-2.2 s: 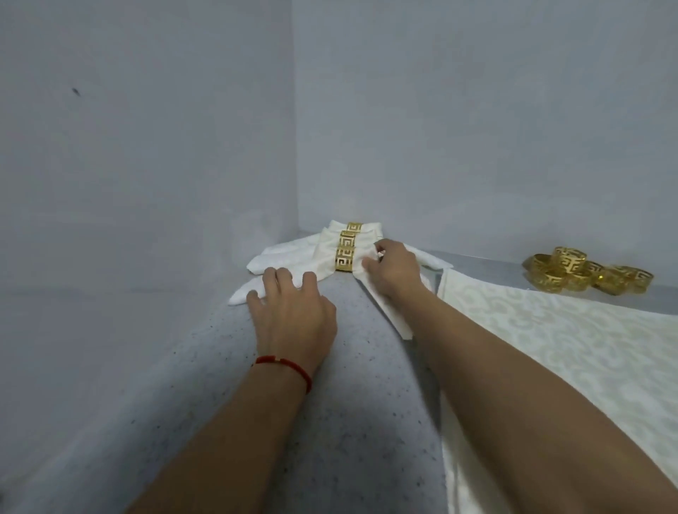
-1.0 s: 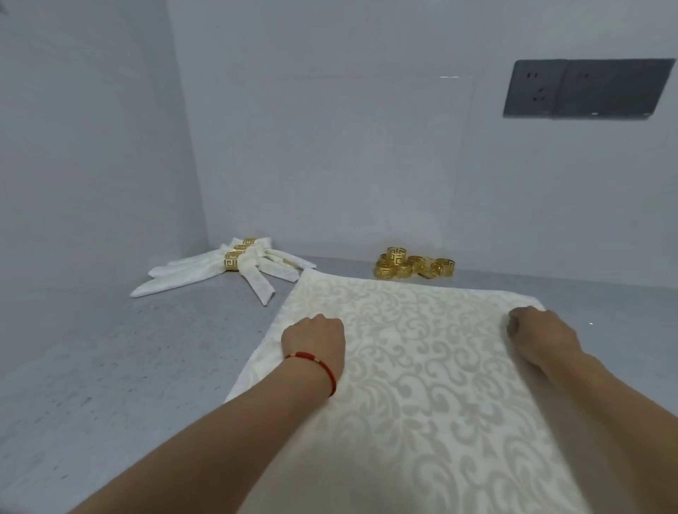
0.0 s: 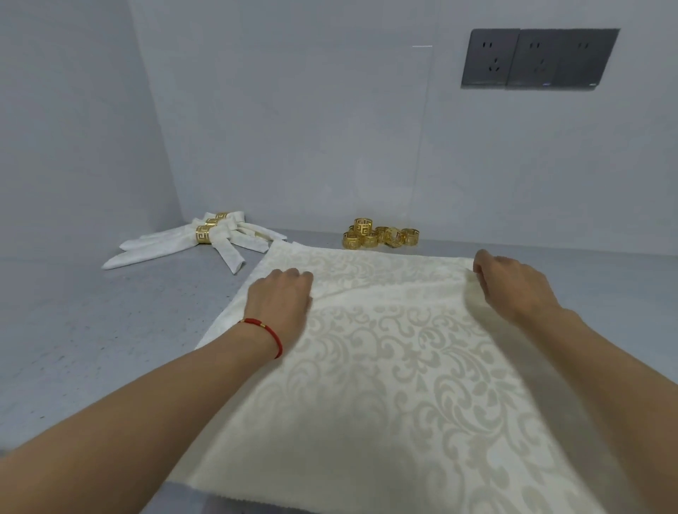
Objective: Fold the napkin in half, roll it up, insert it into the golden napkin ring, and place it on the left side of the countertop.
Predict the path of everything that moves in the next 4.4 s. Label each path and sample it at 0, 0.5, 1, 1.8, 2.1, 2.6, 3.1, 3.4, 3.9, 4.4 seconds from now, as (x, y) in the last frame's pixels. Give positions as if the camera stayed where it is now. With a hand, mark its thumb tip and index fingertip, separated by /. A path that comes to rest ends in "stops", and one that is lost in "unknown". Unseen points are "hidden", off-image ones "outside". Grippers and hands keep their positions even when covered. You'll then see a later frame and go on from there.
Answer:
cream patterned napkin: (381, 360) (397, 394) (366, 439) (326, 432) (326, 455) (361, 356) (361, 348) (366, 341) (360, 346) (368, 349)
left hand: (305, 289)/(301, 295) (448, 482)/(429, 468) outside/(395, 492) (276, 397)/(235, 418) (229, 420)/(229, 439) (297, 302)/(299, 312) (324, 280)/(317, 290) (325, 283)/(325, 285) (327, 281)/(330, 279) (370, 272)/(369, 271)
right hand: (494, 276)/(489, 275) (523, 341)/(515, 325) outside outside/(378, 453) (412, 441)/(472, 474) (443, 357)/(424, 321) (400, 302)/(428, 314) (416, 286)/(434, 295) (378, 299)/(388, 299) (409, 266)/(405, 259)

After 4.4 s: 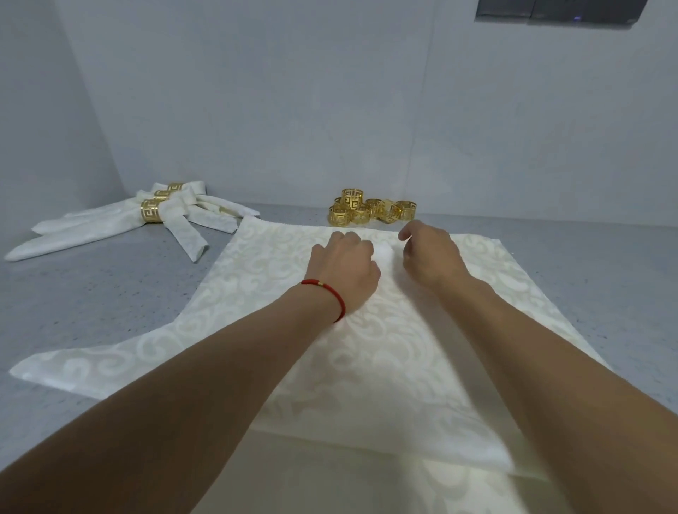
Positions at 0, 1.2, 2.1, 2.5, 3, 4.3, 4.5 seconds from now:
left hand: (368, 256)/(365, 254) (377, 253)/(366, 254) (350, 240)/(354, 253) (362, 247)/(365, 251) (360, 246)/(368, 245) (341, 263)/(355, 272) (345, 263)/(355, 277)
right hand: (414, 247)/(406, 238) (391, 258)/(393, 263) (388, 250)/(386, 258) (392, 255)/(385, 254) (386, 259)/(384, 260) (401, 274)/(391, 279) (405, 272)/(399, 278)

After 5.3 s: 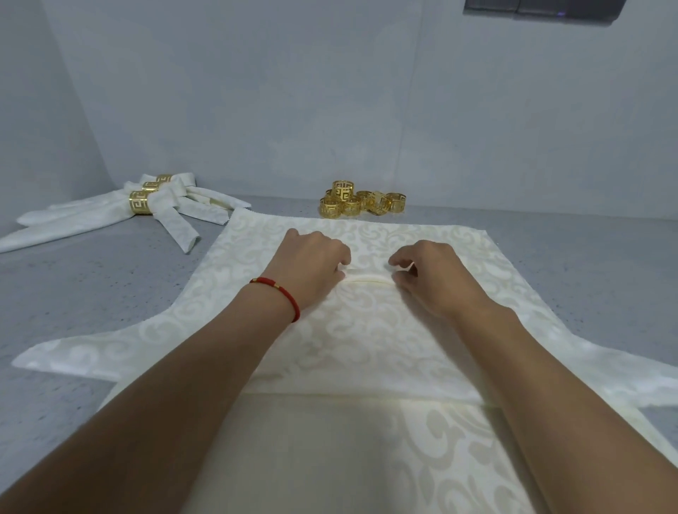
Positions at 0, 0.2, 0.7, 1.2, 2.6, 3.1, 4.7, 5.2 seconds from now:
cream patterned napkin: (362, 334) (363, 334) (363, 338) (365, 320) (367, 305) (365, 308) (364, 333) (332, 335)
left hand: (342, 260)/(347, 263) (339, 263)/(340, 264) (332, 268)/(339, 277) (319, 268)/(334, 271) (326, 272)/(335, 272) (333, 289)/(335, 281) (359, 366)/(331, 312) (297, 321)/(300, 317)
right hand: (405, 270)/(393, 265) (401, 271)/(395, 270) (406, 278)/(395, 281) (409, 279)/(398, 277) (407, 280)/(402, 278) (403, 285)/(400, 286) (388, 338)/(389, 298) (329, 312)/(339, 283)

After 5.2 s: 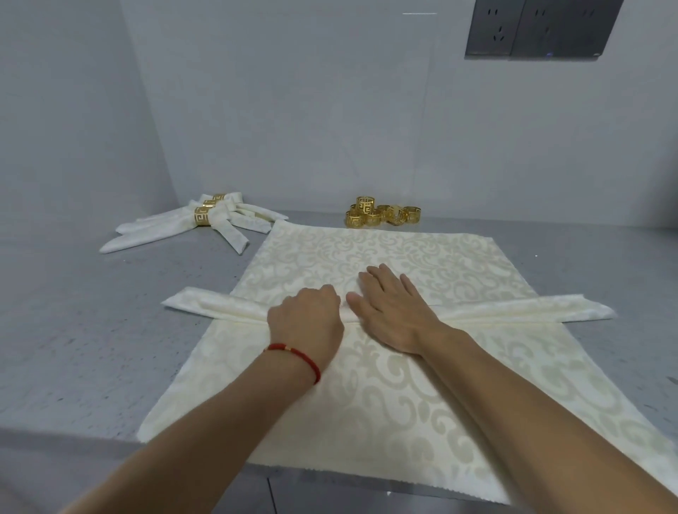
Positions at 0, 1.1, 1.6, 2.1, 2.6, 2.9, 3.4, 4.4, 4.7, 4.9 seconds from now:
cream patterned napkin: (355, 314) (359, 309) (391, 317) (405, 321) (401, 321) (401, 321) (392, 323) (380, 314) (384, 310) (386, 311)
left hand: (328, 299)/(330, 298) (341, 314)/(347, 313) (376, 312)/(377, 312) (386, 308)/(371, 312) (379, 317)/(366, 315) (379, 320)/(362, 314) (394, 308)/(365, 312) (387, 304)/(378, 296) (383, 296)/(379, 298) (391, 304)/(379, 306)
right hand: (352, 295)/(361, 276) (354, 304)/(352, 274) (381, 274)/(364, 267) (421, 308)/(440, 308) (427, 300)/(423, 310) (421, 313)/(422, 314) (398, 320)/(421, 307) (386, 314)/(382, 299) (396, 307)/(388, 300) (394, 304)/(388, 297)

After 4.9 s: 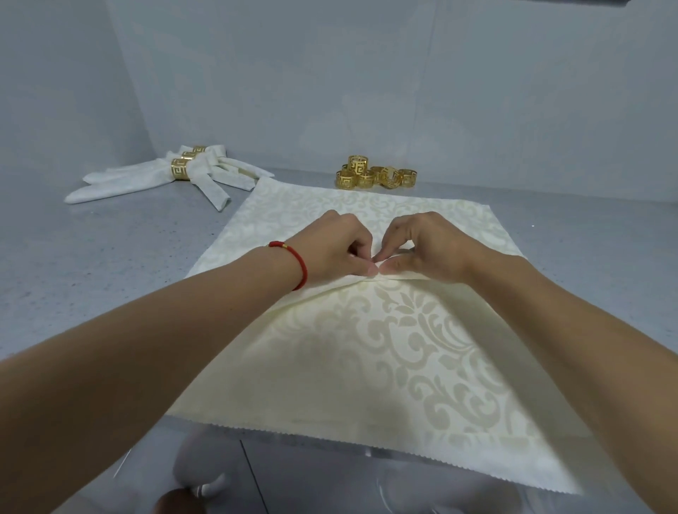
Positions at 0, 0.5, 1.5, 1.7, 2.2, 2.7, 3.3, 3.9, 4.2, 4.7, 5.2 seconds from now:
cream patterned napkin: (371, 276) (381, 273) (331, 236) (295, 220) (296, 215) (290, 196) (298, 204) (318, 207) (319, 200) (329, 207) (334, 208)
golden napkin ring: (358, 164) (358, 164) (358, 164) (358, 164) (358, 159) (395, 189) (359, 207) (337, 204) (336, 196) (346, 210) (349, 207)
left hand: (377, 269)/(363, 269) (377, 278)/(385, 250) (313, 237)/(311, 214) (279, 221)/(272, 211) (284, 216)/(272, 209) (269, 209)/(258, 206) (270, 220)/(261, 214) (297, 226)/(300, 215) (295, 209)/(297, 213) (297, 208)/(305, 218) (302, 209)/(311, 217)
right hand: (380, 269)/(375, 261) (385, 268)/(382, 254) (375, 182)/(372, 206) (367, 175)/(368, 187) (361, 161)/(364, 163) (396, 196)/(405, 187) (361, 221)/(359, 194) (335, 216)/(343, 192) (340, 204)/(347, 195) (360, 215)/(364, 227) (345, 205)/(345, 210)

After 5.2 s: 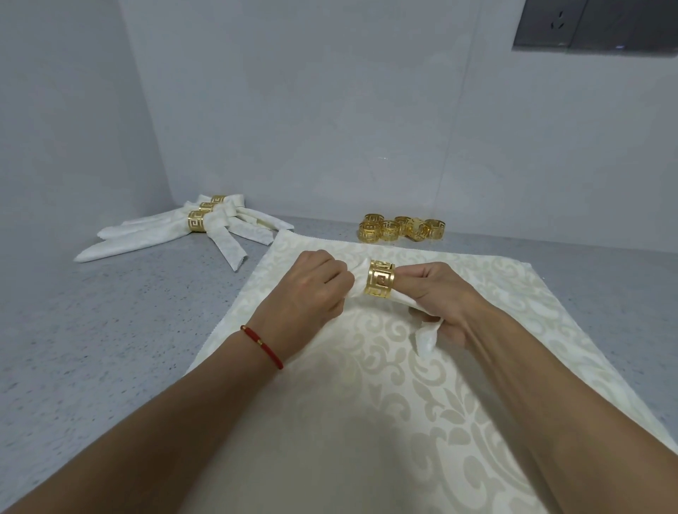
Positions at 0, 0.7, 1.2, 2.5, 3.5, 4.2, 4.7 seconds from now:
cream patterned napkin: (362, 279) (362, 283) (355, 297) (335, 327) (220, 286) (166, 235) (176, 235)
golden napkin ring: (380, 279) (346, 279) (355, 290) (352, 322) (221, 282) (166, 233) (173, 232)
left hand: (326, 280)/(336, 290) (355, 286)/(348, 263) (348, 282)/(341, 262) (335, 315)/(304, 321) (205, 286)/(187, 270) (149, 265)/(136, 245) (151, 266)/(142, 252)
right hand: (375, 276)/(375, 280) (374, 271)/(374, 275) (379, 273)/(403, 292) (345, 333)/(347, 310) (260, 277)/(269, 278) (203, 228)/(210, 223) (245, 221)/(251, 214)

